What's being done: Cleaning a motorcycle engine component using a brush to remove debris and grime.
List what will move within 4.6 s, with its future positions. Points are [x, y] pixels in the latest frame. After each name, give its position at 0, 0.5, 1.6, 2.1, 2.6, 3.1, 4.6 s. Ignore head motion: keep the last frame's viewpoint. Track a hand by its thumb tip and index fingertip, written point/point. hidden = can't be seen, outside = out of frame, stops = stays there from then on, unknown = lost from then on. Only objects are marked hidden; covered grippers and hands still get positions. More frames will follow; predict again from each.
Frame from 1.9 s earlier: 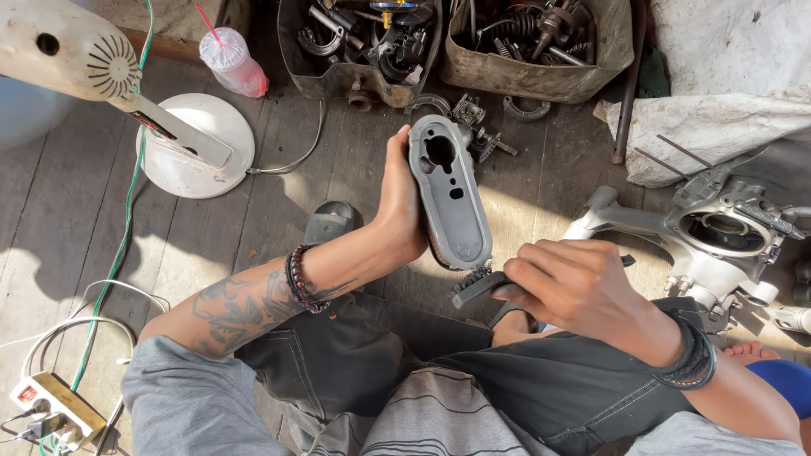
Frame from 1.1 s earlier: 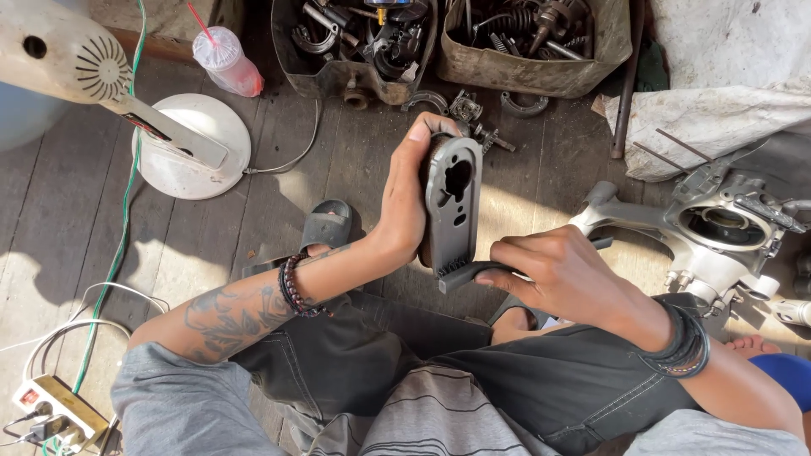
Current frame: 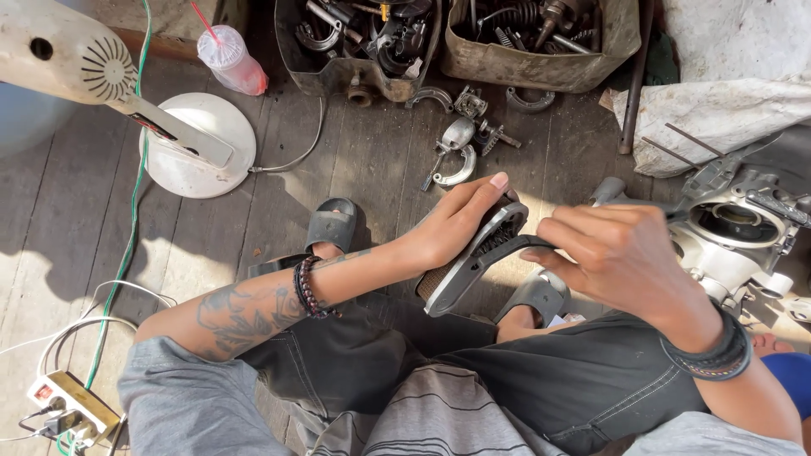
oval gray motorcycle air filter: [470, 256] [475, 250] [487, 239] [478, 224] [492, 195] [535, 211] [480, 193]
black-handled cleaning brush: [509, 248] [544, 211] [499, 256] [589, 209] [517, 234] [595, 226] [512, 223]
left hand: [499, 180]/[513, 213] [500, 176]/[512, 202] [498, 178]/[527, 199] [478, 154]/[505, 169] [455, 125]/[488, 128] [511, 188]/[544, 158] [479, 148]/[517, 147]
right hand: [530, 243]/[553, 237] [548, 217]/[582, 221] [510, 256]/[545, 258] [578, 236]/[567, 223] [484, 245]/[518, 176] [557, 250]/[544, 214] [544, 231]/[515, 208]

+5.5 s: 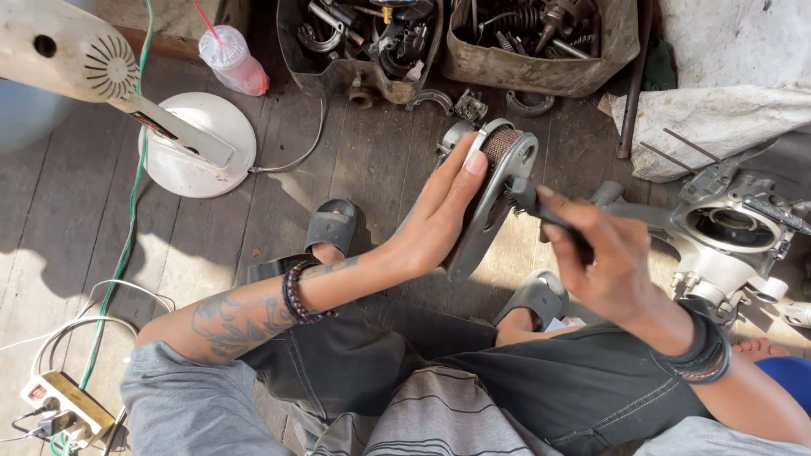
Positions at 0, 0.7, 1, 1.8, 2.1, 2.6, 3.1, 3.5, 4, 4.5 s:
oval gray motorcycle air filter: [492, 200] [469, 176] [498, 211] [497, 230] [499, 231] [510, 229] [504, 224] [524, 222] [523, 228] [519, 222]
black-handled cleaning brush: [545, 209] [479, 264] [556, 214] [590, 198] [584, 208] [550, 235] [591, 191] [590, 209] [588, 211] [556, 249]
left hand: [483, 158]/[507, 136] [447, 139]/[492, 132] [493, 173]/[519, 181] [497, 185]/[511, 211] [504, 191]/[525, 198] [514, 211]/[527, 186] [508, 207]/[518, 188] [518, 222]/[537, 174] [535, 268]/[542, 180] [532, 269]/[543, 181]
right hand: [553, 222]/[536, 190] [505, 262]/[486, 254] [552, 226]/[554, 211] [580, 204]/[589, 198] [578, 211]/[585, 193] [575, 230]/[564, 235] [592, 197]/[601, 197] [593, 220]/[602, 197] [583, 228]/[594, 211] [574, 254]/[586, 235]

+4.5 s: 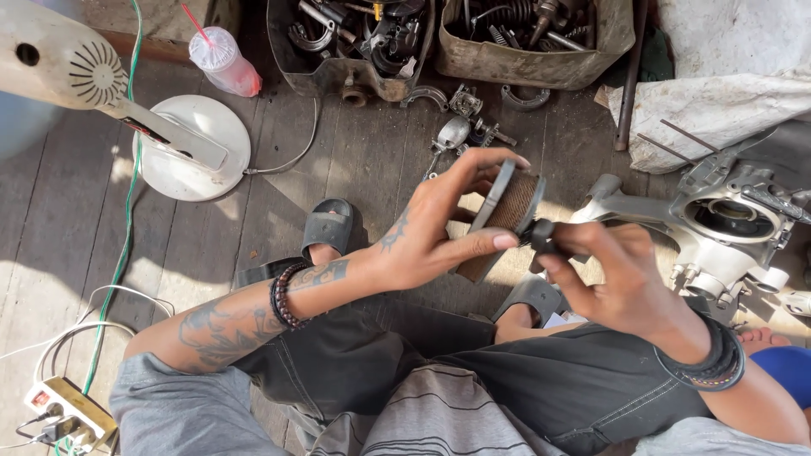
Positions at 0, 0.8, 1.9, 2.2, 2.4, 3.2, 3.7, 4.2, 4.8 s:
oval gray motorcycle air filter: [504, 215] [473, 240] [471, 245] [468, 244] [469, 236] [475, 242] [481, 235] [471, 241] [483, 227]
black-handled cleaning brush: [547, 241] [570, 236] [563, 214] [560, 221] [488, 271] [545, 237] [499, 265] [519, 235] [566, 209]
left hand: [519, 263]/[527, 173] [490, 216]/[511, 192] [487, 203]/[492, 173] [493, 189]/[495, 181] [494, 187]/[499, 200] [489, 201]/[510, 191] [492, 201]/[509, 192] [495, 208]/[483, 203] [484, 193]/[479, 160]
right hand: [566, 245]/[577, 225] [565, 248]/[560, 229] [555, 226]/[573, 214] [552, 228]/[556, 199] [507, 279]/[501, 258] [553, 240]/[554, 230] [521, 264]/[530, 257] [541, 228]/[545, 226] [566, 206]/[583, 206]

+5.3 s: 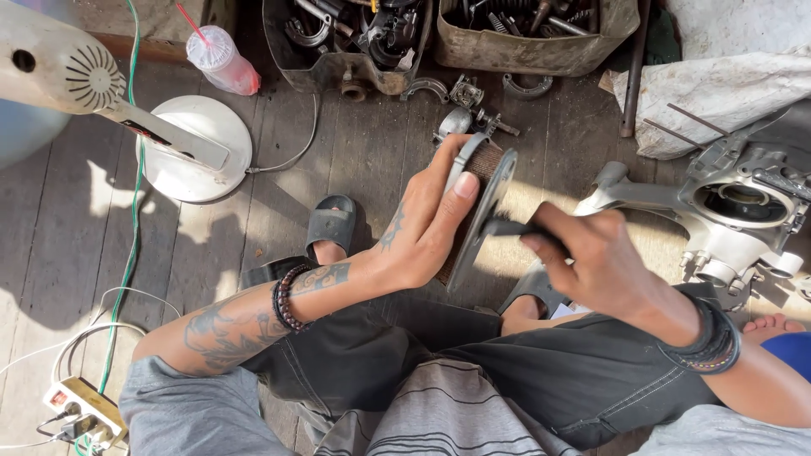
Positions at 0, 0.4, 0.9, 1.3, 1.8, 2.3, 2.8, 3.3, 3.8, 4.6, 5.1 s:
oval gray motorcycle air filter: [478, 213] [469, 203] [474, 210] [470, 225] [474, 237] [471, 228] [477, 220] [476, 202] [484, 201] [485, 212] [457, 191]
black-handled cleaning brush: [520, 229] [511, 229] [516, 226] [523, 221] [521, 235] [500, 251] [514, 239] [513, 262] [508, 226] [518, 223] [470, 268]
left hand: [460, 172]/[493, 153] [451, 168]/[483, 146] [461, 172]/[491, 153] [471, 176]/[473, 157] [483, 184]/[491, 170] [487, 173]/[482, 155] [477, 186]/[497, 177] [457, 158]/[500, 138] [469, 205]/[499, 153] [480, 200]/[519, 114] [447, 156]/[474, 83]
right hand: [528, 234]/[537, 240] [517, 234]/[530, 244] [524, 233]/[540, 242] [528, 228]/[546, 235] [531, 240]/[554, 240] [511, 251]/[533, 253] [523, 243]/[544, 243] [531, 273]/[540, 262] [497, 234]/[504, 254] [509, 241]/[508, 269] [474, 283]/[484, 274]

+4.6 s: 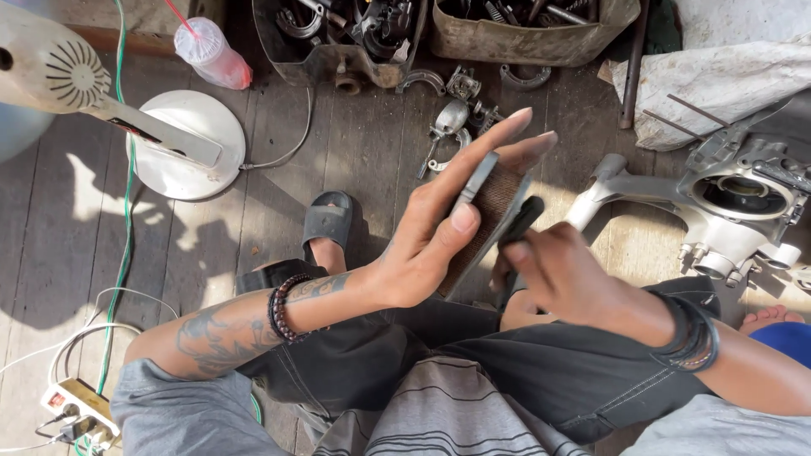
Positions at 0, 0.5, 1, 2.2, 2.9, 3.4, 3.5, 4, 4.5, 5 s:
oval gray motorcycle air filter: [483, 223] [455, 200] [472, 222] [456, 204] [452, 201] [429, 187] [454, 204] [455, 212] [471, 225] [487, 240]
black-handled cleaning brush: [518, 228] [470, 272] [495, 262] [480, 246] [472, 255] [455, 266] [469, 248] [445, 294] [565, 173] [566, 207]
left hand: [477, 212]/[518, 122] [444, 166]/[471, 91] [471, 165]/[508, 126] [436, 165]/[465, 108] [432, 163]/[461, 104] [395, 148]/[437, 95] [428, 159]/[473, 118] [424, 151]/[482, 129] [460, 176]/[506, 159] [481, 202]/[525, 173]
right hand: [509, 246]/[509, 274] [475, 287]/[485, 277] [501, 256]/[510, 243] [485, 265]/[488, 261] [478, 273]/[484, 275] [468, 283]/[474, 272] [479, 265]/[481, 261] [461, 296]/[472, 276] [551, 181]/[553, 192] [550, 212]/[570, 218]

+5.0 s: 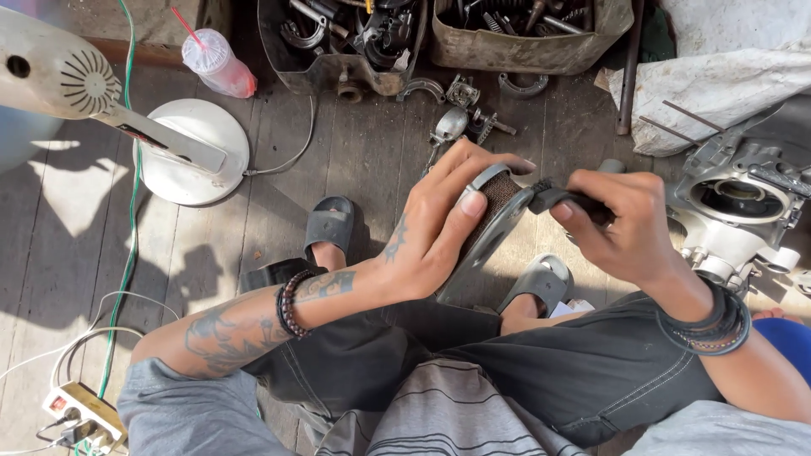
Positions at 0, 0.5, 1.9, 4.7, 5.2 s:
oval gray motorcycle air filter: [487, 232] [494, 222] [477, 233] [486, 149] [473, 190]
black-handled cleaning brush: [564, 200] [547, 235] [515, 245] hidden [605, 123]
left hand: [481, 194]/[524, 165] [493, 204]/[526, 165] [484, 194]/[517, 173] [481, 79]/[531, 105] [461, 123]/[511, 128]
right hand: [548, 206]/[568, 212] [536, 243]/[553, 237] [522, 252]/[543, 238] outside [558, 172]/[597, 91]

